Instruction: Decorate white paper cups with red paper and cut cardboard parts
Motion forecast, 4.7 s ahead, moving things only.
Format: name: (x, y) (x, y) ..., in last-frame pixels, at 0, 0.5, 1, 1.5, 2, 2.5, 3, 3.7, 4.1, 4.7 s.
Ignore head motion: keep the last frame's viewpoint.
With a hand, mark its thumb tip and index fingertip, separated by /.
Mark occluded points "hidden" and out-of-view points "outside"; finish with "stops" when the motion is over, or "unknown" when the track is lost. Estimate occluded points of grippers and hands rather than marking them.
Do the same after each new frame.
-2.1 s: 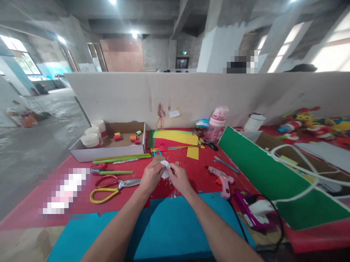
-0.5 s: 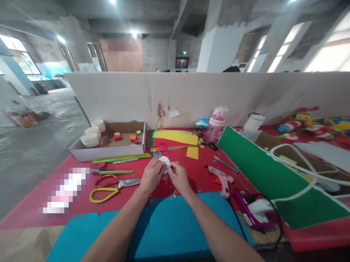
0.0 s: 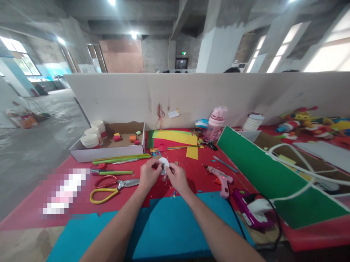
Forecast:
right hand: (166, 167)/(167, 172) (164, 168)/(165, 172) (167, 166)/(169, 173) (167, 166)/(167, 172) (164, 166)/(164, 169) (166, 165)/(163, 167) (166, 167)/(166, 173) (167, 165)/(163, 166) stops

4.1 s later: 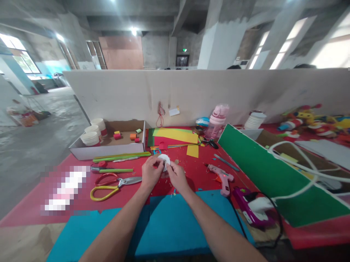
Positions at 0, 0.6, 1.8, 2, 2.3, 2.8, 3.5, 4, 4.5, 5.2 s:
white and brown cardboard disc: (164, 162) (165, 162) (165, 165) (164, 166) (165, 165) (165, 170) (164, 164) (167, 160) (173, 157) (165, 162)
left hand: (162, 161)/(163, 164) (165, 165)/(168, 162) (164, 165)/(167, 164) (165, 166)/(166, 167) (162, 163)/(166, 162) (166, 170)/(166, 171) (159, 160)/(161, 160) (156, 159)/(157, 159) (165, 166)/(168, 165) (160, 160)/(159, 163)
right hand: (166, 164)/(163, 168) (168, 162)/(165, 166) (168, 163)/(165, 168) (167, 164)/(166, 172) (168, 164)/(164, 169) (168, 166)/(167, 173) (167, 163)/(164, 169) (172, 160)/(168, 165) (178, 157)/(175, 164) (169, 162)/(168, 169)

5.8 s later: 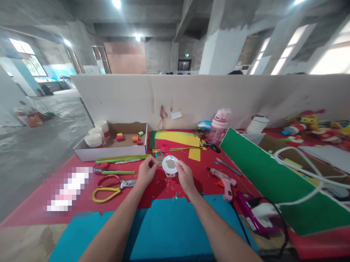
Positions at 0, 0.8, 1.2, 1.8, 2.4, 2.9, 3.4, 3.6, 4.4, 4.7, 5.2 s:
white and brown cardboard disc: (170, 164) (168, 169) (168, 168) (167, 170) (167, 169) (167, 172) (164, 169) (169, 164) (166, 162) stops
left hand: (159, 162)/(157, 165) (161, 165)/(162, 166) (163, 164)/(162, 165) (159, 165)/(162, 167) (159, 160)/(160, 167) (161, 164)/(157, 169) (153, 158)/(152, 165) (153, 157)/(150, 166) (163, 163)/(162, 165) stops
right hand: (176, 162)/(173, 168) (172, 166)/(173, 173) (173, 164)/(171, 170) (171, 167)/(171, 174) (172, 165)/(169, 169) (170, 166)/(166, 170) (169, 165)/(167, 170) (174, 162)/(172, 167) (171, 164)/(170, 167) (171, 164)/(173, 171) (176, 162)/(179, 170)

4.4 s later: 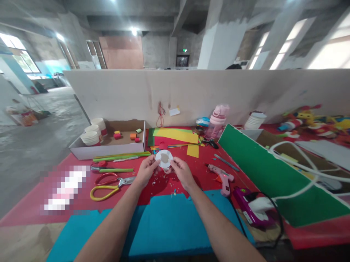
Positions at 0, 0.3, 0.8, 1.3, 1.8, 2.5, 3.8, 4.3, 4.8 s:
white and brown cardboard disc: (164, 159) (163, 159) (162, 158) (164, 162) (162, 171) (160, 162) (160, 165) (160, 170) (162, 164)
right hand: (169, 161)/(168, 164) (169, 161)/(171, 167) (174, 159)/(177, 167) (170, 162)/(172, 164) (166, 164)/(171, 171) (169, 161)/(170, 168) (169, 160)/(169, 170) (167, 165)/(172, 174) (173, 158)/(173, 164)

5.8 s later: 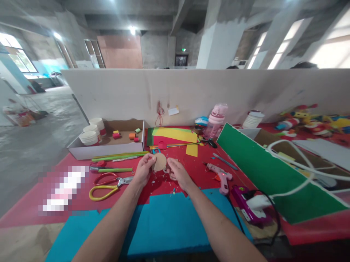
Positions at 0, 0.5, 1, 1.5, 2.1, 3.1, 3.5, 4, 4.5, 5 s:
white and brown cardboard disc: (159, 162) (161, 164) (163, 168) (165, 169) (163, 168) (164, 170) (161, 168) (165, 169) (162, 166) (163, 169)
left hand: (157, 157)/(154, 158) (162, 160)/(160, 160) (167, 168)/(165, 167) (167, 166)/(166, 166) (165, 164)/(165, 165) (166, 167)/(166, 168) (164, 163)/(164, 162) (167, 165)/(167, 165) (164, 162)/(163, 160) (166, 164)/(165, 163)

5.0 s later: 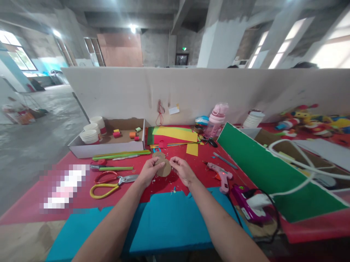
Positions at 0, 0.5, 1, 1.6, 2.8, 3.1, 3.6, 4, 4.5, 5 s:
white and brown cardboard disc: (164, 167) (163, 164) (158, 161) (160, 161) (163, 164) (162, 163) (164, 166) (163, 166) (165, 168) (170, 161)
left hand: (166, 163)/(166, 162) (164, 158)/(164, 159) (159, 159)/(157, 157) (161, 160)/(161, 158) (165, 163)/(165, 160) (164, 162)/(164, 160) (166, 164)/(166, 162) (166, 165)/(166, 163) (165, 161)/(165, 164) (164, 161)/(163, 166)
right hand: (169, 161)/(170, 164) (170, 158)/(170, 161) (171, 156)/(172, 159) (165, 163)/(168, 164) (171, 161)/(168, 164) (172, 156)/(171, 161) (172, 157)/(172, 164) (170, 161)/(169, 164) (168, 160)/(170, 167) (174, 155)/(172, 160)

